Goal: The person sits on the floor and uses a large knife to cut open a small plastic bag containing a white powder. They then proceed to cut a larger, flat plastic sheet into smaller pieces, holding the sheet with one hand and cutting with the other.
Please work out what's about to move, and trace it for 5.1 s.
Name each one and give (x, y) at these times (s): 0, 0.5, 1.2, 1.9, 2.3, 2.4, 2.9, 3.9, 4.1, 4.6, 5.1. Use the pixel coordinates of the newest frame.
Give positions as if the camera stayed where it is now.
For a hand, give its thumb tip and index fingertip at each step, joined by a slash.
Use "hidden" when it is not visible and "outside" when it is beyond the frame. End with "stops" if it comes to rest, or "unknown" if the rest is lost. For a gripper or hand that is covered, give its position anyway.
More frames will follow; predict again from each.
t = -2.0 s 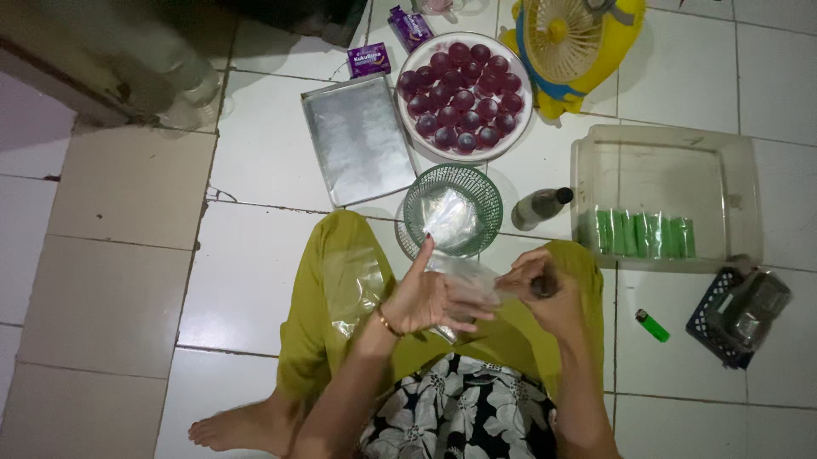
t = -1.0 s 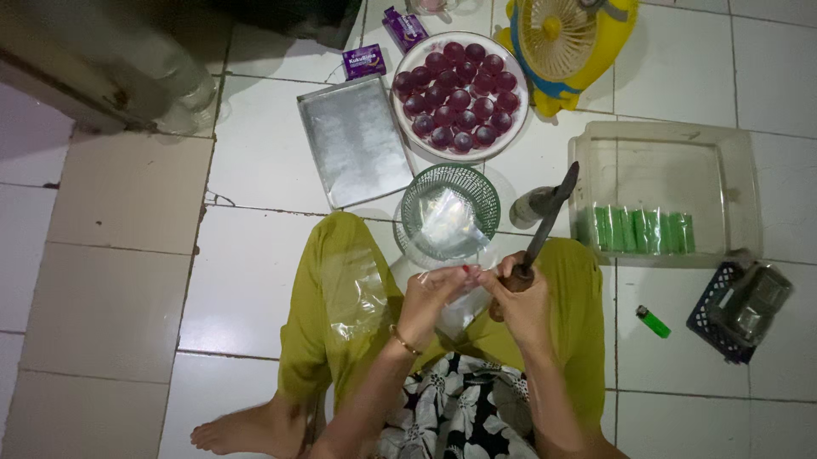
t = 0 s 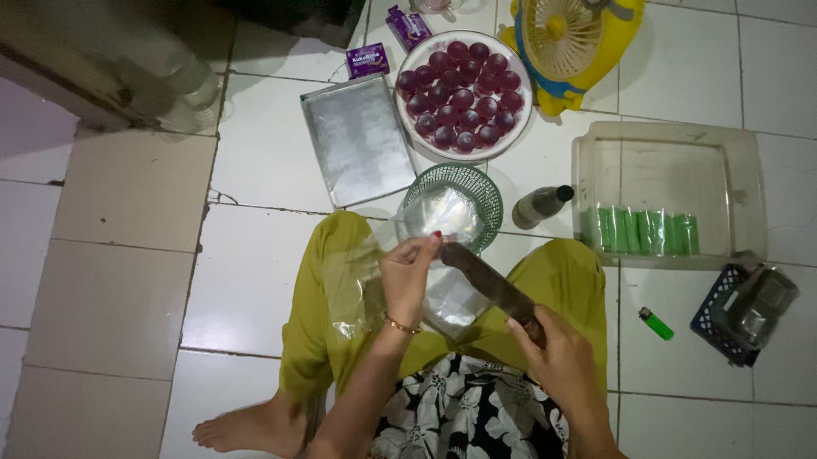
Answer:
large knife with wooden handle: (495, 288) (495, 265) (494, 265) (490, 272) (486, 267) (494, 268) (487, 270) (522, 271) (529, 279) (521, 296) (522, 289)
clear plastic bag: (419, 240) (437, 254) (436, 252) (432, 253) (426, 255) (430, 255) (420, 251) (403, 255) (401, 248) stops
left hand: (434, 239)/(438, 239) (463, 280)/(469, 276) (463, 283)/(473, 282) (453, 271)/(457, 264) (453, 279)/(463, 276) (442, 275)/(454, 274) (438, 261)/(449, 260) (428, 259)/(435, 259) (423, 248)/(428, 249) (423, 244)/(428, 244) (421, 240)/(426, 240)
right hand: (513, 323)/(528, 319) (512, 302)/(524, 300) (512, 298)/(525, 296) (510, 306)/(522, 301) (508, 300)/(518, 294) (515, 302)/(524, 298) (508, 305)/(519, 303) (538, 306)/(544, 302) (545, 315)/(555, 316) (537, 330)/(547, 325) (541, 323)/(552, 320)

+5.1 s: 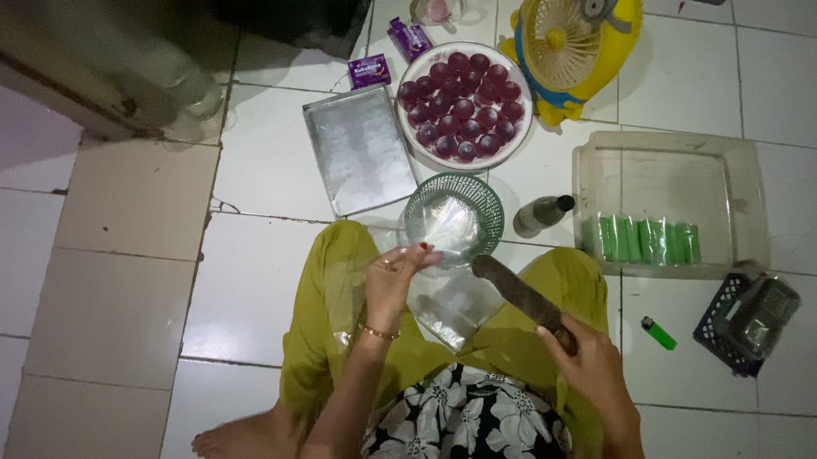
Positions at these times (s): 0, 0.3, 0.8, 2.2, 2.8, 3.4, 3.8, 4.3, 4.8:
large knife with wooden handle: (523, 297) (513, 300) (516, 301) (502, 279) (494, 262) (503, 269) (503, 274) (500, 264) (530, 288)
clear plastic bag: (402, 250) (404, 250) (400, 250) (441, 288) (452, 267) (445, 262) (445, 256) (469, 263) (442, 241)
left hand: (423, 248)/(428, 248) (424, 250)/(429, 247) (416, 247)/(422, 244) (434, 279)/(459, 285) (460, 267)/(458, 245) (444, 263)/(450, 241) (448, 262)/(451, 238) (466, 268)/(472, 249) (433, 251)/(439, 238)
right hand: (542, 332)/(553, 328) (533, 333)/(546, 334) (534, 334)/(546, 330) (517, 317)/(521, 313) (500, 299)/(510, 300) (507, 305)/(510, 297) (507, 310)/(510, 303) (502, 300)/(511, 299) (529, 310)/(528, 313)

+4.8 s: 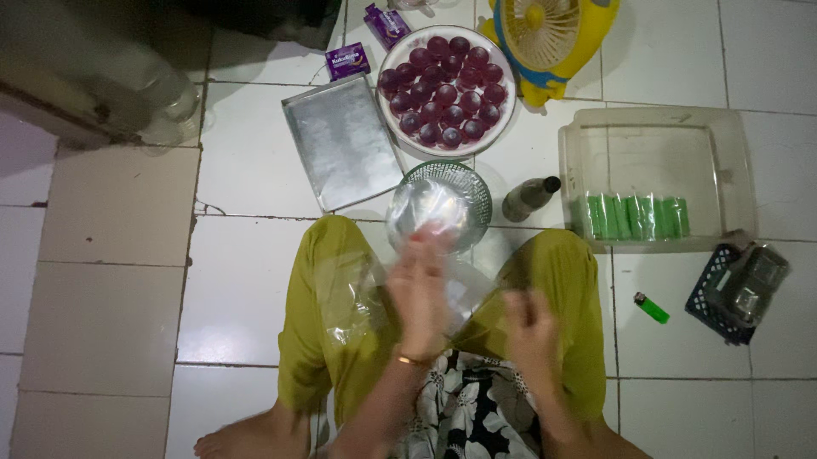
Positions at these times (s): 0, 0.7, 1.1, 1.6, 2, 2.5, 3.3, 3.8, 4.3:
large knife with wooden handle: (517, 274) (476, 303) (475, 295) (525, 252) (520, 245) (535, 244) (490, 286) (478, 259) (482, 255)
clear plastic bag: (425, 232) (388, 238) (396, 239) (430, 254) (438, 257) (435, 250) (394, 239) (435, 253) (426, 258)
left hand: (416, 244)/(422, 229) (396, 235)/(405, 227) (403, 233)/(411, 226) (436, 247)/(442, 241) (440, 244)/(442, 237) (437, 242)/(443, 232) (397, 234)/(408, 237) (428, 256)/(434, 244) (431, 259)/(438, 244)
right hand: (517, 296)/(517, 299) (497, 333)/(505, 326) (491, 326)/(504, 324) (474, 283)/(475, 266) (476, 282)/(479, 286) (480, 280)/(482, 266) (508, 314)/(517, 313) (493, 288)/(509, 285) (500, 284)/(518, 282)

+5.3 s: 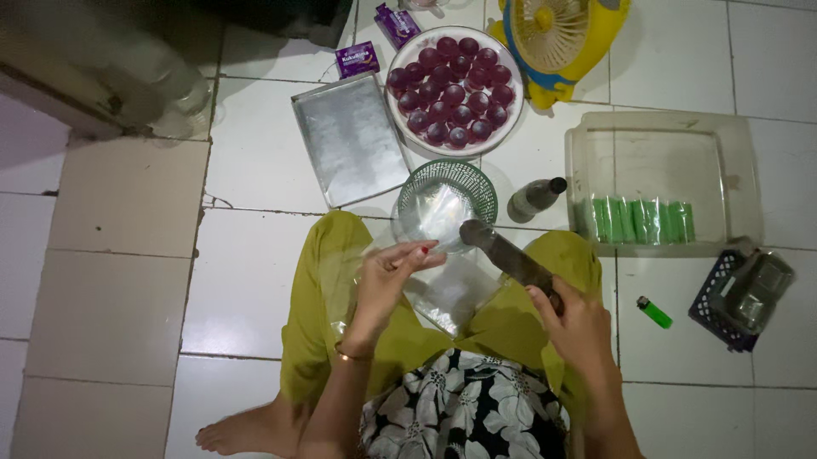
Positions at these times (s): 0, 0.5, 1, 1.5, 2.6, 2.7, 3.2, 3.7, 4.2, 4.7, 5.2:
large knife with wooden handle: (512, 260) (499, 256) (489, 256) (499, 270) (495, 270) (493, 265) (508, 262) (490, 260) (496, 260) (550, 254) (543, 255)
clear plastic bag: (402, 258) (441, 248) (436, 245) (432, 238) (429, 257) (436, 257) (432, 255) (446, 261) (449, 270) (413, 270) (450, 215)
left hand: (424, 251)/(433, 239) (463, 265)/(464, 248) (463, 276)/(470, 262) (451, 260)/(455, 250) (440, 255)/(448, 246) (448, 261)/(456, 255) (438, 260)/(451, 249) (459, 271)/(469, 262) (453, 271)/(464, 261) (420, 257)/(431, 256) (460, 191)/(445, 183)
right hand: (530, 290)/(542, 293) (514, 286)/(528, 290) (507, 285)/(526, 287) (516, 297)/(532, 297) (513, 297)/(531, 301) (510, 294)/(529, 297) (525, 292)/(540, 297) (510, 290)/(525, 291) (514, 289)/(527, 289) (556, 284)/(559, 291) (556, 287)/(561, 296)

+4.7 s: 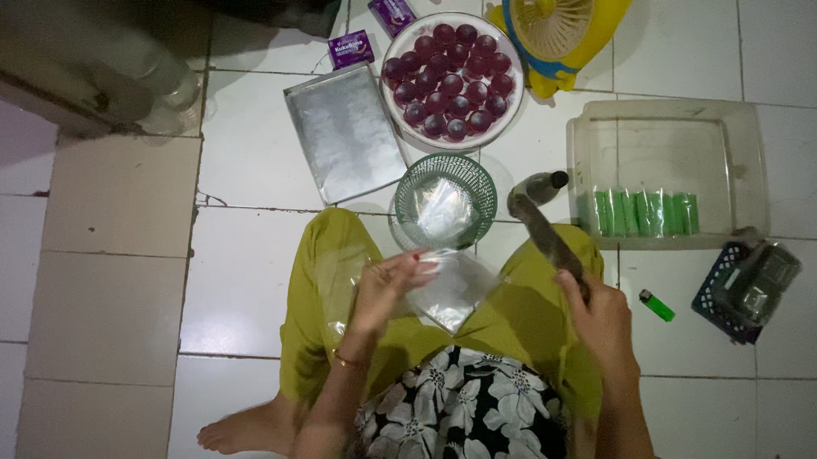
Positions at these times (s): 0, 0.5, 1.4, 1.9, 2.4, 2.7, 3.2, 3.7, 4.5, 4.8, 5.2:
large knife with wooden handle: (551, 244) (544, 245) (484, 254) (492, 266) (485, 259) (489, 251) (520, 252) (549, 274) (512, 244) (512, 252) (504, 286)
clear plastic bag: (408, 265) (449, 205) (439, 207) stops
clear plastic bag: (342, 289) (342, 289) (339, 285) (416, 260) (425, 264) (433, 284) (448, 277) (436, 273) (436, 274) (439, 272) (404, 250)
left hand: (417, 250)/(429, 249) (459, 179)/(444, 171) (349, 290)/(311, 279) (405, 281)/(406, 280) (410, 262)/(397, 256) (383, 264)/(424, 257) (432, 280)/(445, 278) (430, 266)/(439, 269) (444, 269)/(451, 263) (433, 255)/(441, 257) (409, 233)/(420, 232)
right hand: (558, 275)/(561, 281) (557, 278)/(564, 286) (501, 281)/(510, 282) (492, 275)/(462, 277) (461, 296)/(458, 295) (469, 285)/(472, 287) (489, 274)/(490, 274) (538, 299)/(562, 324) (468, 277)/(471, 283) (477, 283)/(483, 287) (515, 318)/(536, 306)

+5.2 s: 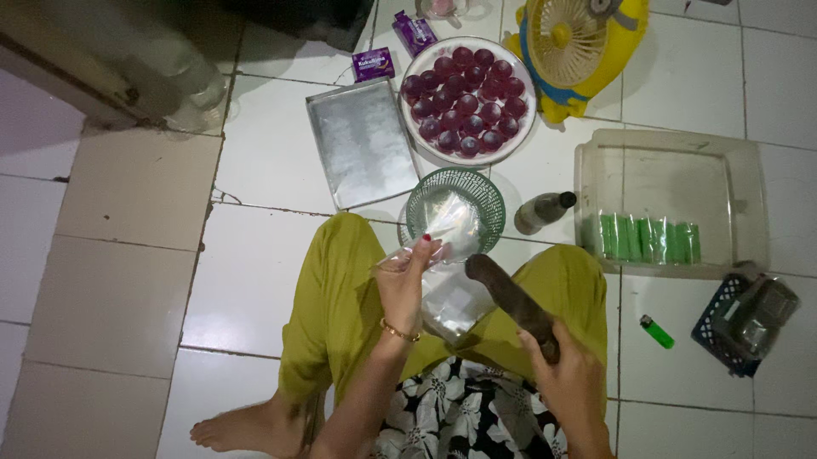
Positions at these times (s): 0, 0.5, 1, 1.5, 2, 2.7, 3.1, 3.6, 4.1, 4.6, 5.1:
large knife with wooden handle: (513, 300) (506, 292) (494, 277) (501, 278) (506, 284) (516, 282) (499, 277) (518, 281) (510, 275) (535, 281) (524, 276)
clear plastic bag: (428, 252) (427, 253) (444, 265) (431, 272) (449, 285) (457, 285) (455, 271) (465, 292) (474, 295) (467, 296) (470, 302)
left hand: (425, 241)/(435, 242) (432, 249)/(439, 248) (473, 295)/(478, 286) (465, 291)/(471, 285) (457, 292)/(464, 289) (458, 292)/(460, 270) (472, 288)/(474, 284) (456, 279)/(465, 278) (468, 289)/(475, 288) (457, 284)/(467, 284) (462, 293)/(469, 291)
right hand: (523, 332)/(544, 321) (518, 326)/(542, 320) (507, 308)/(528, 304) (515, 309)/(536, 301) (522, 316)/(540, 309) (531, 314)/(548, 307) (518, 308)/(536, 302) (535, 313)/(553, 303) (529, 307)/(547, 298) (550, 314)/(566, 310) (542, 307)/(558, 295)

